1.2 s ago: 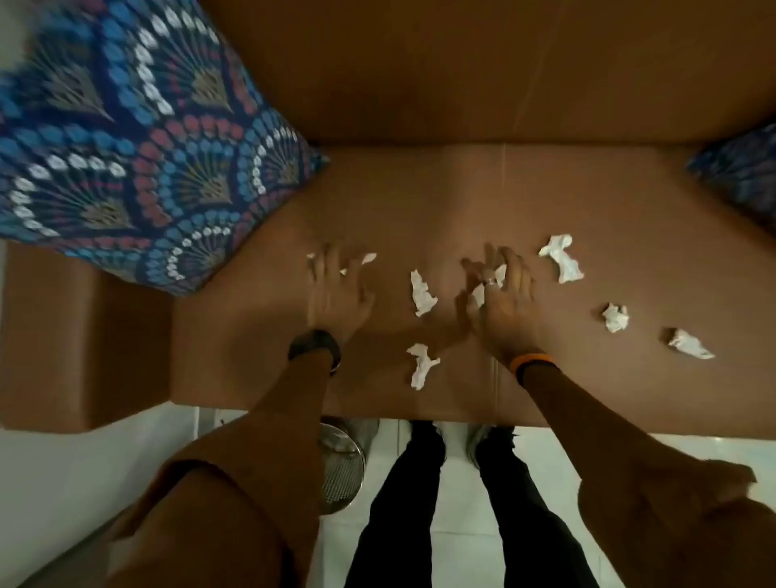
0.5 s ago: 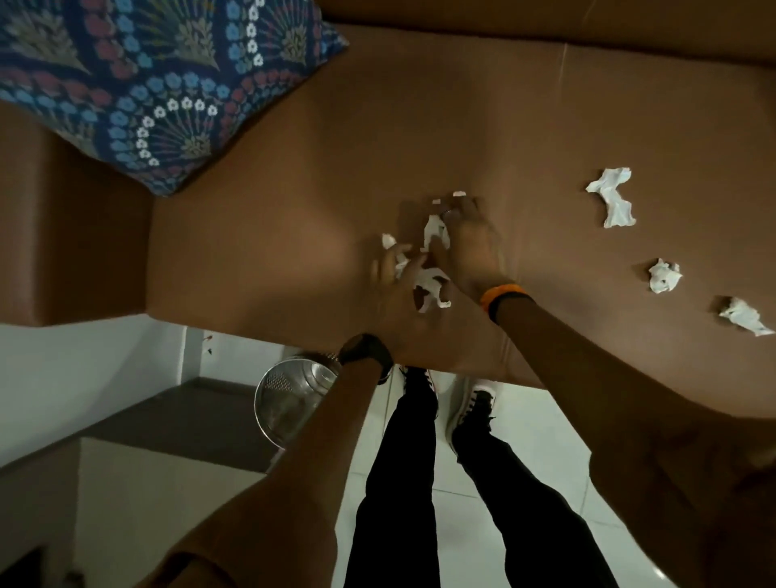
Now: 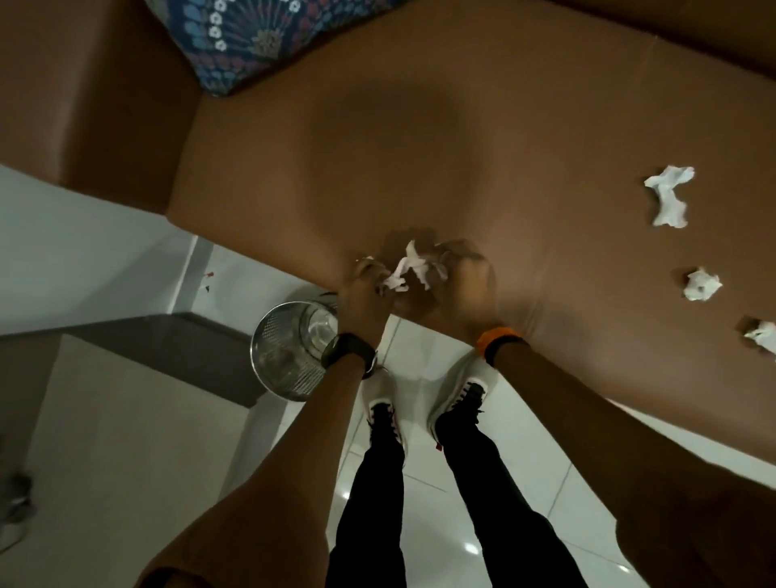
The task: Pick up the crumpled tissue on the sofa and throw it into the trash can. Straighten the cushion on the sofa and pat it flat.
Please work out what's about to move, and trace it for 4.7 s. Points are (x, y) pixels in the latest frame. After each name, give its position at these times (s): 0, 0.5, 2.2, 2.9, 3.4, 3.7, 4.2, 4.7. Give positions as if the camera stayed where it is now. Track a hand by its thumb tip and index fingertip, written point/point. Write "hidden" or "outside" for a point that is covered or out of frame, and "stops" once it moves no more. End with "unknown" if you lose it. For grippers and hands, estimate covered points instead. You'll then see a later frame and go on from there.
crumpled white tissue: (416, 261) (299, 342) hidden hidden hidden hidden hidden hidden
crumpled white tissue: (668, 196) hidden (638, 286) (302, 331) hidden hidden hidden hidden
crumpled white tissue: (701, 285) hidden (688, 319) hidden hidden hidden hidden hidden
crumpled white tissue: (763, 336) hidden (714, 306) (311, 327) hidden hidden hidden hidden
blue patterned cushion: (261, 33) (261, 33) (261, 33) (261, 33) (261, 33) (261, 33) outside outside
left hand: (386, 289)/(388, 283) (308, 352)/(296, 327) (633, 286)/(647, 283) (305, 349)/(292, 324) (253, 275)/(203, 229) (240, 55)/outside outside outside
right hand: (435, 271)/(440, 269) (307, 352)/(301, 329) (698, 325)/(693, 314) (315, 357)/(309, 349) (253, 270)/(262, 222) (259, 46)/outside outside outside

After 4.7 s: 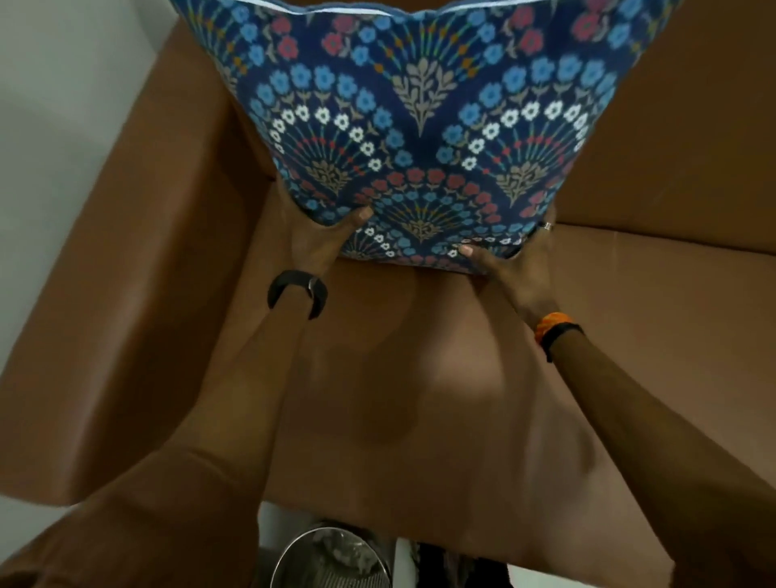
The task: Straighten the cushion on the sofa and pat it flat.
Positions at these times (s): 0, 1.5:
blue patterned cushion: (421, 133) outside
left hand: (369, 212)/(294, 168) outside
right hand: (461, 246)/(520, 198) outside

